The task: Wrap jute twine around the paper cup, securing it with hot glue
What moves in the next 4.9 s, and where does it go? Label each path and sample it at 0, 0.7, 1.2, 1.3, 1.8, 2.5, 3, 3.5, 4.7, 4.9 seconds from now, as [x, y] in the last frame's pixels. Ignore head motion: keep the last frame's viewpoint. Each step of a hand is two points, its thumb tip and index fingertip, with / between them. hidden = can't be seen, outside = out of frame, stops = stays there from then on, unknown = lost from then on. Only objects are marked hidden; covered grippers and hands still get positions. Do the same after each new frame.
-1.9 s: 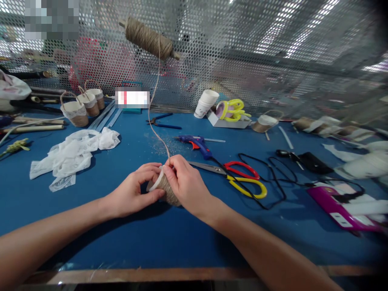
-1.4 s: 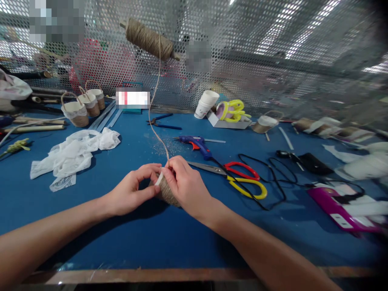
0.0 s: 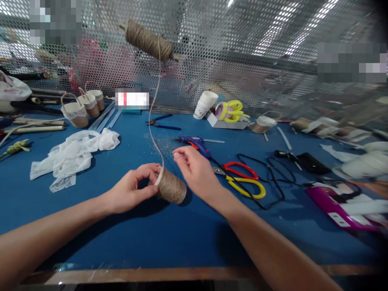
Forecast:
twine-wrapped paper cup: [171, 187] [170, 183] [165, 172] [166, 174] [165, 176] [164, 175] [166, 176] hidden [168, 175] [167, 176]
blue hot glue gun: [196, 144] [197, 132] [206, 156] [204, 161] [198, 173] [195, 182] [199, 178] [196, 182] [203, 172] [203, 176]
left hand: [159, 188]/[156, 191] [158, 185]/[154, 188] [153, 175]/[151, 178] stops
right hand: [176, 154]/[174, 156] [198, 146]/[198, 140] [196, 169]/[197, 173] [192, 174]/[196, 180] [197, 185]/[190, 193] [193, 187]/[195, 193] [198, 181]/[191, 187] [194, 188]/[194, 192] [212, 180]/[196, 182] [210, 183]/[196, 190]

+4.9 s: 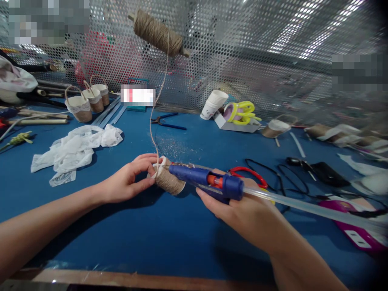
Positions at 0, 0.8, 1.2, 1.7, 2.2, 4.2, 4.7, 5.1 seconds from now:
right hand: [216, 190]/[199, 195] [218, 190]/[199, 191] [207, 187]/[199, 194] [209, 188]/[200, 195] [207, 193]/[201, 201] [207, 193]/[204, 199] [204, 196]/[203, 198] [208, 192]/[204, 201]

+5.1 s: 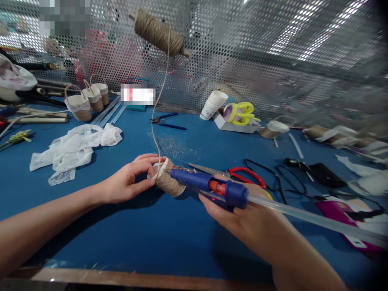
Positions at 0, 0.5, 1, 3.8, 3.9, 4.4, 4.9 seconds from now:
blue hot glue gun: [211, 186] [205, 192] [212, 178] [215, 186] [216, 186] [215, 192] [209, 197]
right hand: [207, 192]/[203, 201] [203, 196]/[200, 204] [222, 191]/[201, 187] [211, 192]/[215, 204] [211, 193]/[214, 205] [205, 200]/[206, 204] [207, 203]/[208, 213]

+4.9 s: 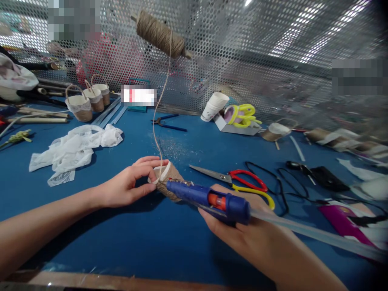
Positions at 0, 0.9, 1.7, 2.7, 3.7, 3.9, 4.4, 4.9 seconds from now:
twine-wrapped paper cup: [170, 180] [171, 182] [172, 185] [172, 188] [176, 192] [176, 193] [177, 193] [173, 190]
blue hot glue gun: [210, 200] [216, 177] [197, 139] [201, 147] stops
jute twine strand: [155, 115] [155, 115] [155, 115] [174, 114] [166, 112] stops
left hand: [155, 184]/[153, 189] [156, 184]/[154, 188] [156, 185]/[153, 189] [156, 186]/[153, 188] [157, 190]/[155, 194] [157, 191]/[155, 194] [158, 192]/[154, 197] [161, 199]/[160, 190]
right hand: [208, 207]/[209, 217] [209, 190]/[207, 203] [195, 141]/[202, 149] [184, 155]/[184, 158] [177, 157]/[179, 163] [176, 158]/[178, 164] [175, 160]/[178, 170] [178, 164]/[178, 170]

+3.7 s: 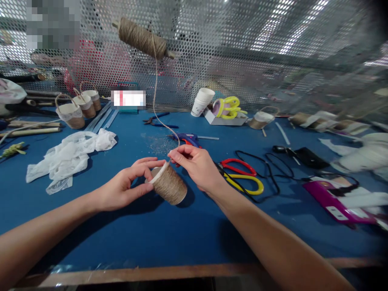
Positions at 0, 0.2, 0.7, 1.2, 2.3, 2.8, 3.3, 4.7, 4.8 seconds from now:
twine-wrapped paper cup: [170, 184] [170, 185] [171, 186] [167, 183] [164, 189] [164, 189] [168, 182] [164, 176] [163, 176]
blue hot glue gun: [190, 140] [190, 140] [190, 140] [190, 140] [190, 140] [190, 140] [189, 140] [201, 171] [200, 174]
left hand: [152, 185]/[151, 189] [152, 185]/[151, 189] [153, 186]/[149, 191] [157, 192]/[155, 184] [158, 185]/[156, 191] [156, 183]/[152, 189] [155, 181]/[150, 186] [150, 173]/[149, 178] [150, 173]/[149, 178]
right hand: [168, 152]/[171, 158] [167, 153]/[171, 159] [167, 155]/[171, 164] [170, 159]/[170, 164] [162, 168]/[166, 174] [159, 170]/[165, 177] [192, 146]/[195, 148] [192, 182]/[193, 191] [192, 188]/[189, 193]

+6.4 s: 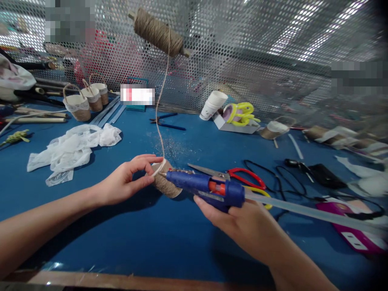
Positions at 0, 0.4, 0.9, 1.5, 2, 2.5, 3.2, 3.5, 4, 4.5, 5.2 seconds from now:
blue hot glue gun: [209, 187] [216, 180] [218, 180] [218, 176] [219, 176] [219, 175] [218, 172] [219, 174] [220, 176] [218, 183] [212, 189]
right hand: [201, 198]/[195, 201] [213, 196]/[196, 198] [208, 191]/[207, 204] [205, 191]/[204, 199] [205, 187]/[220, 200] [205, 186]/[216, 197] [203, 181]/[220, 197] [204, 185]/[219, 198] [206, 188]/[223, 205] [204, 195]/[215, 212] [201, 203]/[220, 225]

